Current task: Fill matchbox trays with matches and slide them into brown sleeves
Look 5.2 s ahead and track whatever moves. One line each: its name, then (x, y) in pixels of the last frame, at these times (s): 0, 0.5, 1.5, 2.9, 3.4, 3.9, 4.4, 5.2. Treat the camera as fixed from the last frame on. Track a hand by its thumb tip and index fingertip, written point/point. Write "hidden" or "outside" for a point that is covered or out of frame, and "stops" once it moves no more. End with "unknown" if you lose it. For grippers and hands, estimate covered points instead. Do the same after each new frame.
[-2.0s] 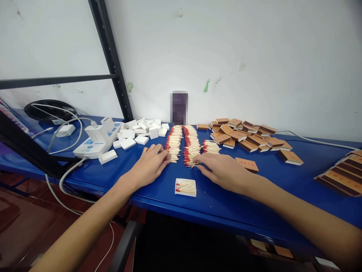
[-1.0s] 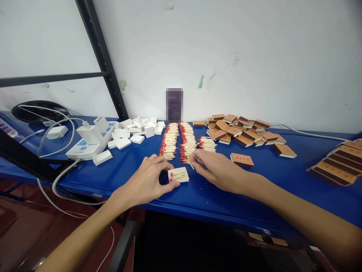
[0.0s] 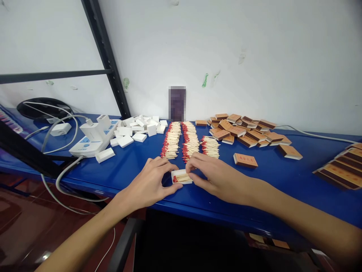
red-tipped match: hidden hidden hidden hidden (168, 161) (181, 168) hidden hidden
left hand: (183, 185)/(179, 173) (182, 187)/(186, 176) (167, 162)/(166, 161) (163, 158)/(163, 159) (164, 158)/(161, 161) (176, 165)/(172, 169) (175, 163)/(175, 167) (185, 159)/(181, 161)
right hand: (190, 174)/(190, 178) (188, 177)/(191, 182) (196, 166)/(198, 170) (194, 165)/(197, 169) (196, 160)/(198, 165) (197, 158)/(197, 162) (195, 163)/(195, 166) (216, 159)/(214, 163)

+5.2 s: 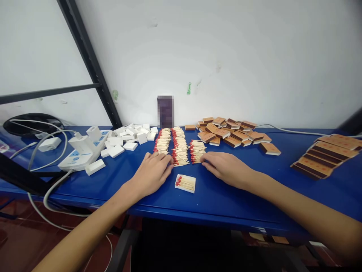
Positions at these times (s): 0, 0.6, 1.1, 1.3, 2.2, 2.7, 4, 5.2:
left hand: (173, 165)/(171, 167) (179, 171)/(176, 175) (189, 193)/(181, 180) (177, 167)/(174, 167) (174, 163)/(171, 167) (176, 166)/(175, 169) (179, 171)/(177, 175) (184, 174)/(182, 177)
right hand: (203, 163)/(203, 166) (203, 166)/(206, 171) (195, 172)/(198, 175) (203, 162)/(204, 165) (201, 165)/(202, 169) (195, 166)/(198, 172) (193, 172)/(194, 178) (199, 170)/(202, 175)

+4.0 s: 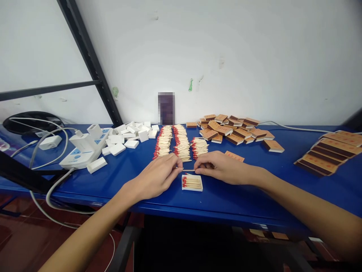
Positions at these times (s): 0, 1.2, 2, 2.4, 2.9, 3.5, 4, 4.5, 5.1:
left hand: (182, 169)/(180, 173) (187, 172)/(185, 174) (179, 161)/(177, 163) (182, 162)/(179, 165) (180, 159)/(178, 164) (180, 162)/(178, 164) (187, 173)/(184, 176) (186, 165)/(184, 165) (185, 165)/(183, 166)
right hand: (196, 170)/(197, 175) (202, 167)/(205, 172) (205, 160)/(203, 163) (204, 162)/(205, 167) (197, 169)/(199, 175) (205, 158)/(204, 161) (205, 159)/(202, 161) (197, 167)/(200, 172) (206, 159)/(204, 160)

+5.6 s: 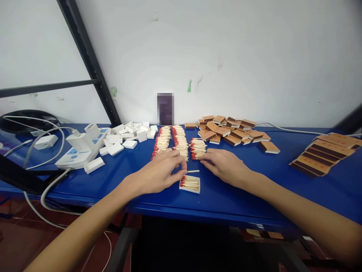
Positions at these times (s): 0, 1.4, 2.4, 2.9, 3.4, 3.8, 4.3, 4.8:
left hand: (187, 171)/(184, 174) (180, 162)/(177, 163) (179, 167)/(176, 171) (186, 181)/(184, 182) (182, 165)/(180, 166) (191, 179)/(189, 179) (176, 163)/(175, 164) (189, 174)/(188, 173)
right hand: (203, 161)/(198, 162) (204, 162)/(202, 164) (194, 173)/(197, 181) (206, 164)/(206, 167) (196, 175)/(199, 181) (205, 162)/(205, 165) (197, 171)/(199, 176) (203, 160)/(202, 164)

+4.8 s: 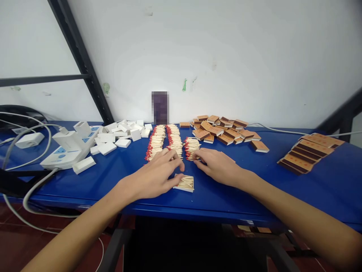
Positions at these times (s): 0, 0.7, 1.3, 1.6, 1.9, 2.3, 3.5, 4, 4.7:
brown matchbox sleeve: (224, 159) (224, 159) (224, 159) (224, 159) (224, 159) (220, 164) (204, 184) (199, 180) (201, 185)
left hand: (182, 173)/(182, 173) (174, 165)/(173, 169) (185, 176)/(184, 171) (183, 189)/(184, 175) (181, 186)/(180, 173) (183, 190)/(188, 176) (184, 192)/(187, 178) (182, 192)/(187, 179) (183, 191)/(190, 181)
right hand: (196, 160)/(195, 163) (191, 165)/(194, 172) (201, 185)/(193, 173) (192, 189)/(185, 182) (202, 179)/(195, 163) (222, 170)/(216, 159) (212, 189)/(204, 181) (207, 183)/(198, 173) (210, 190)/(200, 177)

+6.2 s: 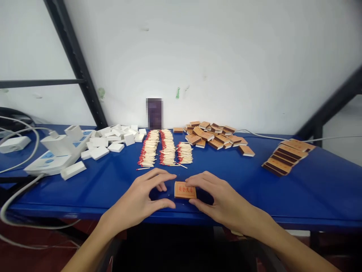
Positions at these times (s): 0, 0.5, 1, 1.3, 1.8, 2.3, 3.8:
brown matchbox sleeve: (185, 190) (287, 162) (281, 164) stops
white matchbox tray: (74, 170) (74, 170) (83, 172) (88, 173) (124, 178) (162, 182) (162, 182)
brown matchbox sleeve: hidden hidden (207, 135) (203, 132) (210, 138) (208, 168) (216, 165)
left hand: (175, 202)/(178, 178) (168, 191)/(171, 183) (99, 167)/(99, 159) (98, 174)/(104, 167) (158, 193)/(170, 191) (131, 165)/(137, 165) (143, 166)/(144, 168)
right hand: (194, 198)/(185, 188) (290, 166)/(287, 163) (238, 162)/(233, 154) (203, 143)/(194, 136) (209, 146)/(203, 141) (201, 169)/(197, 167) (180, 165)/(182, 169)

